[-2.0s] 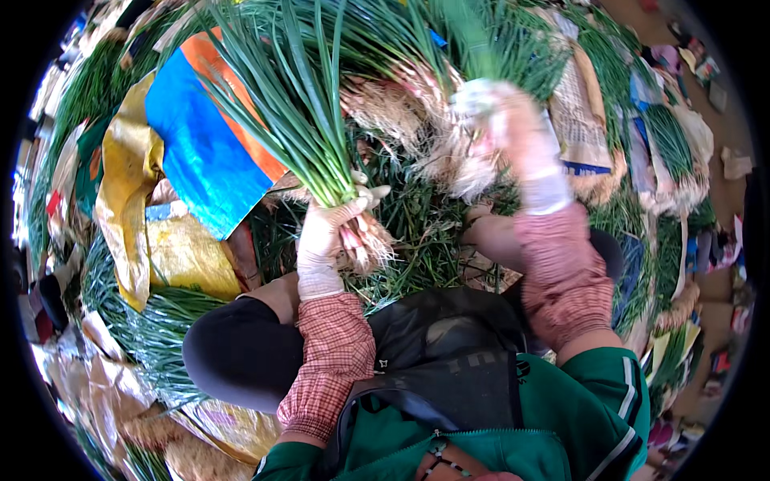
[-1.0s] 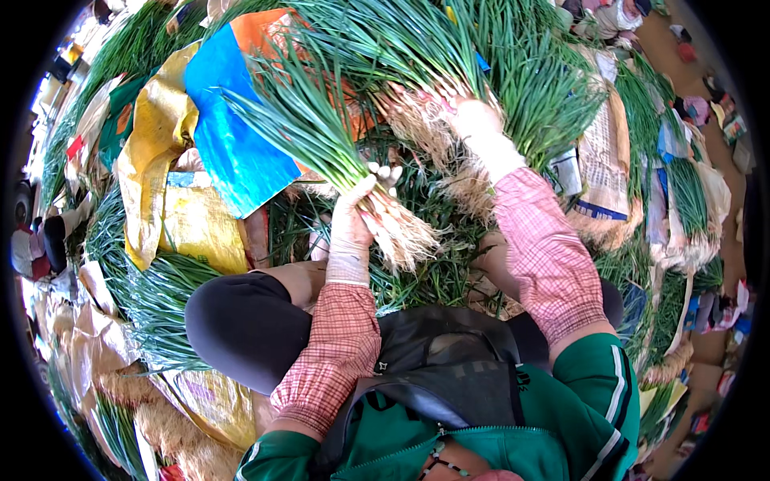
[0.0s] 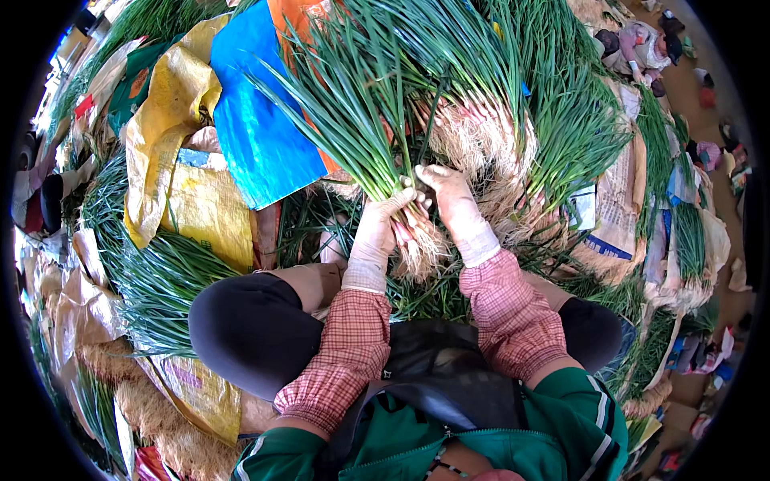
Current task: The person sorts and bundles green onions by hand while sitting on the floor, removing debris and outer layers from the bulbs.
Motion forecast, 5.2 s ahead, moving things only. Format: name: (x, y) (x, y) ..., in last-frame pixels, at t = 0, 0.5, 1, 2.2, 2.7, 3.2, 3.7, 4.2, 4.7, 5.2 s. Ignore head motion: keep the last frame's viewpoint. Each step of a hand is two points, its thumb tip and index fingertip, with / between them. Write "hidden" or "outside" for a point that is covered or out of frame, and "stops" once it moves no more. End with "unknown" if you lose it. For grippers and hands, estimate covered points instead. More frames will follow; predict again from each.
bunch of green onions: (371, 162) (345, 164) (346, 163) (309, 174) (330, 165) (353, 166) (343, 168) (343, 172) (341, 179) (302, 174)
left hand: (409, 192)/(412, 181) (380, 193)/(385, 172) (388, 188)/(387, 177) (339, 202)/(347, 178) (371, 190)/(369, 168) (395, 199)/(390, 182) (365, 198)/(380, 167) (373, 200)/(384, 180) (374, 210)/(383, 193) (329, 216)/(339, 176)
right hand: (421, 168)/(413, 178) (437, 106)/(442, 103) (411, 154)/(404, 166) (518, 121)/(511, 122) (411, 132)/(426, 137) (401, 159)/(395, 159) (441, 121)/(445, 115) (439, 175)/(433, 180) (393, 187)/(396, 187) (423, 117)/(430, 115)

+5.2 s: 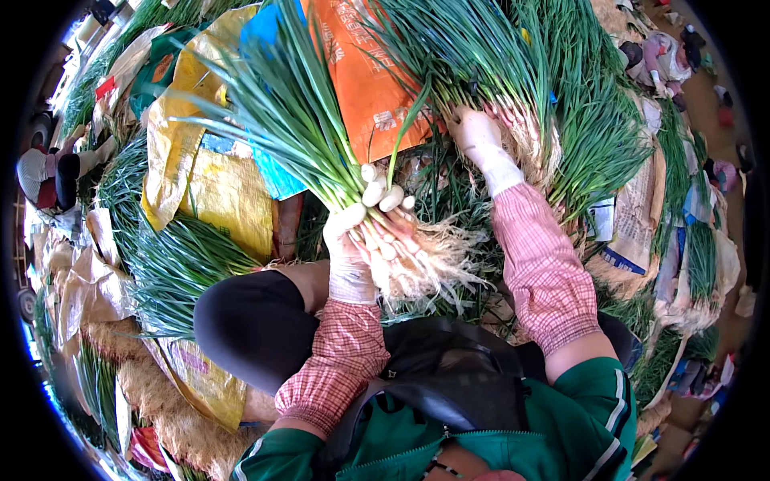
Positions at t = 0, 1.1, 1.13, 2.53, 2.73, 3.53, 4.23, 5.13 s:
bunch of green onions: (331, 168) (337, 180) (339, 181) (372, 189) (353, 184) (367, 174) (369, 176) (373, 179)
green onion with loose skin: hidden (449, 139) (453, 143) (535, 148) (683, 222) hidden hidden hidden
left hand: (356, 212)/(368, 173) (369, 205)/(375, 175) (369, 206)/(376, 175) (407, 220)/(414, 192) (393, 214)/(400, 193) (397, 203)/(408, 178) (395, 203)/(412, 185) (401, 211)/(408, 197)
right hand: (450, 120)/(457, 119) (471, 173)/(462, 182) (477, 177)/(466, 185) (534, 152)/(528, 145) (668, 250)/(666, 243) (461, 123)/(460, 112) (460, 133)/(453, 131) (434, 195)/(434, 191)

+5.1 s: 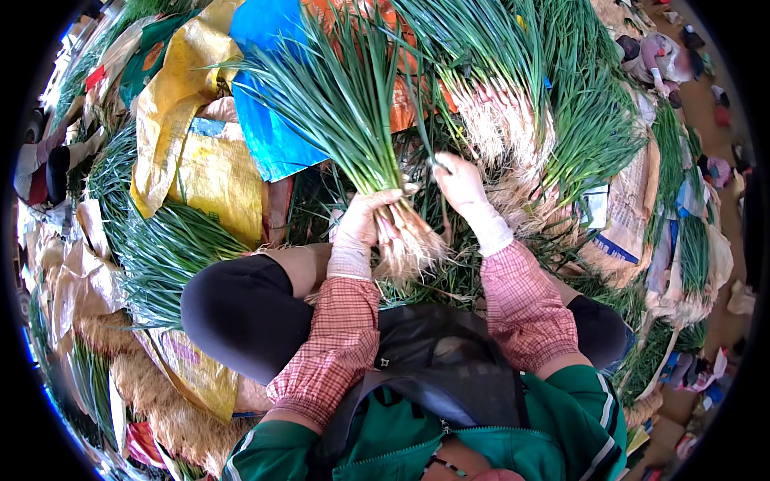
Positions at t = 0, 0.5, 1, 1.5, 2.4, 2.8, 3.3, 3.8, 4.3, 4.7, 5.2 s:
bunch of green onions: (368, 160) (367, 157) (364, 159) (348, 146) (361, 144) (359, 149) (358, 147) (352, 146) (354, 146) (336, 152) (336, 166)
single green onion: (448, 114) (445, 121) (428, 107) hidden hidden hidden hidden hidden hidden hidden hidden
single green onion: hidden hidden hidden hidden hidden hidden hidden hidden hidden (402, 153) (417, 149)
left hand: (396, 193)/(403, 179) (392, 187)/(403, 172) (390, 195)/(397, 180) (377, 173)/(393, 156) (389, 172)/(405, 154) (384, 176)/(403, 157) (382, 175)/(400, 155) (373, 176)/(395, 152) (374, 172)/(397, 150) (351, 176)/(373, 161) (351, 188)/(371, 171)
right hand: (430, 178)/(429, 174) (458, 172)/(466, 171) (422, 138)/(427, 140) (434, 214)/(431, 210) (456, 109)/(461, 107) (457, 214)/(450, 209) (449, 115)/(447, 111) (430, 148)/(428, 147) (440, 170)/(442, 165) (426, 192)/(424, 190) (430, 182)/(426, 181)

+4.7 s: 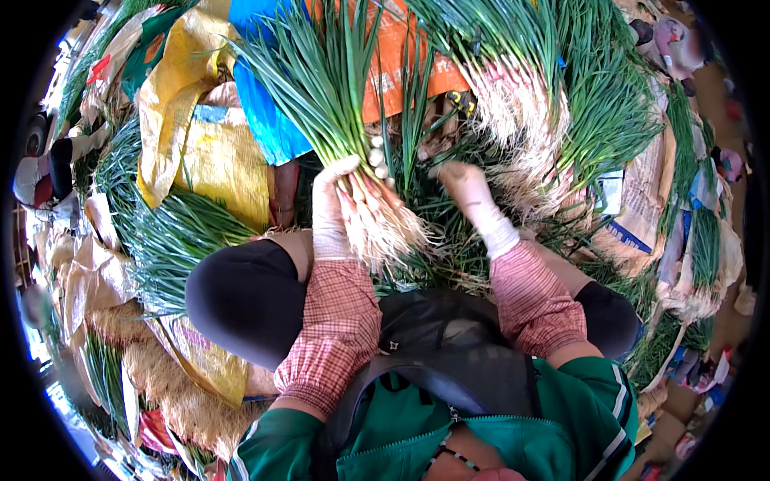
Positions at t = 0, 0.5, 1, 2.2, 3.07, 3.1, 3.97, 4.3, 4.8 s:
bunch of green onions: (339, 132) (340, 147) (357, 146) (366, 134) (368, 129) (366, 131) (355, 143) (368, 135) (383, 135)
single green onion: (409, 132) (424, 127) (397, 150) (422, 134) hidden hidden hidden hidden hidden
single green onion: hidden hidden hidden hidden (461, 71) (457, 80) (410, 112) hidden hidden
left hand: (355, 157)/(379, 141) (356, 169)/(376, 152) (376, 175)/(388, 155) (392, 161)/(400, 142) (393, 153)/(407, 132) (395, 156)/(408, 136) (370, 176)/(395, 148) (380, 169)/(412, 136) (412, 170)/(423, 153)
right hand: (436, 172)/(435, 170) (440, 162)/(436, 161) (496, 180)/(496, 185) (478, 194)/(469, 188) (468, 114)/(467, 120) (464, 127)/(461, 133) (437, 161)/(443, 165) (473, 96)/(481, 94) (431, 138)/(431, 139)

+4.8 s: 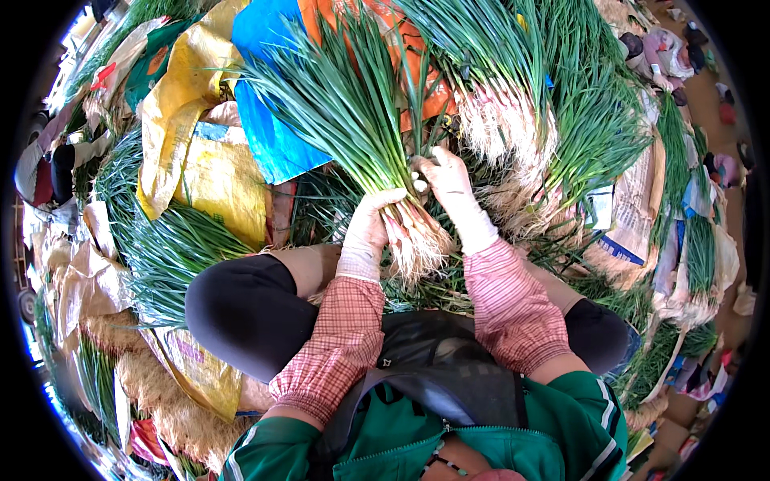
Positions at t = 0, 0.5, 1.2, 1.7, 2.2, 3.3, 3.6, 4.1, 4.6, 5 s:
bunch of green onions: (373, 159) (363, 161) (373, 156) (378, 159) (367, 153) (383, 155) (398, 156) (326, 158) (359, 162) (377, 160)
single green onion: hidden hidden hidden hidden hidden hidden hidden hidden (472, 104) (438, 122)
left hand: (401, 192)/(412, 176) (378, 192)/(401, 166) (396, 181)/(415, 170) (405, 188)/(413, 174) (388, 180)/(411, 159) (410, 193)/(418, 185) (424, 199)/(432, 188) (328, 198)/(367, 159) (381, 190)/(404, 160) (410, 187)/(422, 172)
right hand: (420, 160)/(420, 161) (427, 179)/(422, 182) (426, 158)/(434, 168) (424, 160)/(419, 162) (467, 125)/(472, 125) (422, 153)/(423, 153) (439, 175)/(428, 178) (470, 174)/(470, 165) (480, 149)/(482, 158) (432, 152)/(431, 155)

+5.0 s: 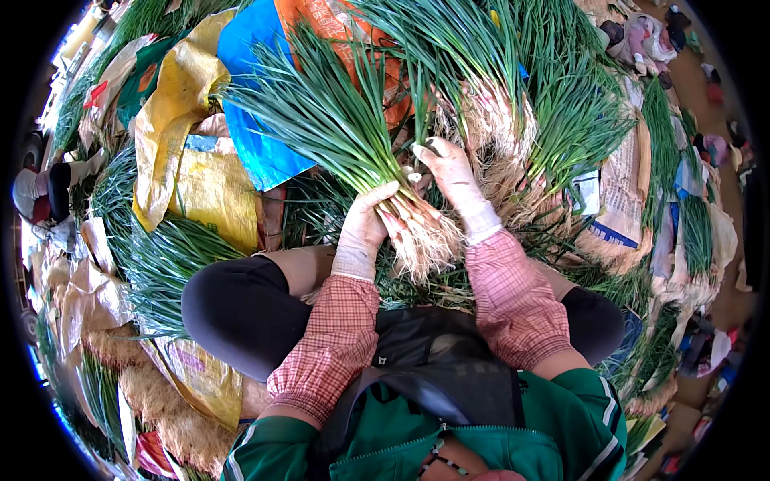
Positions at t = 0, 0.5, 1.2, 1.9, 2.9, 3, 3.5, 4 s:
bunch of green onions: (362, 159) (356, 156) (358, 166) (368, 170) (344, 169) (349, 172) (366, 170) (361, 161)
single green onion: (420, 120) (399, 133) hidden hidden hidden hidden hidden hidden
single green onion: hidden hidden (473, 98) (417, 153) (383, 143) hidden hidden hidden
thin green onion: hidden hidden hidden hidden (417, 149) (433, 134) (405, 145) (403, 130)
left hand: (395, 183)/(406, 169) (370, 180)/(394, 157) (364, 194)/(395, 165) (393, 203)/(404, 185) (339, 192)/(369, 164) (346, 194)/(381, 171) (384, 200)/(398, 189) (389, 192)/(399, 182)
right hand: (416, 149)/(416, 153) (442, 206)/(442, 202) (496, 146)/(482, 144) (416, 177)/(406, 179) (412, 191)/(418, 190) (426, 172)/(425, 171) (412, 172)/(412, 168) (405, 159)/(399, 155)

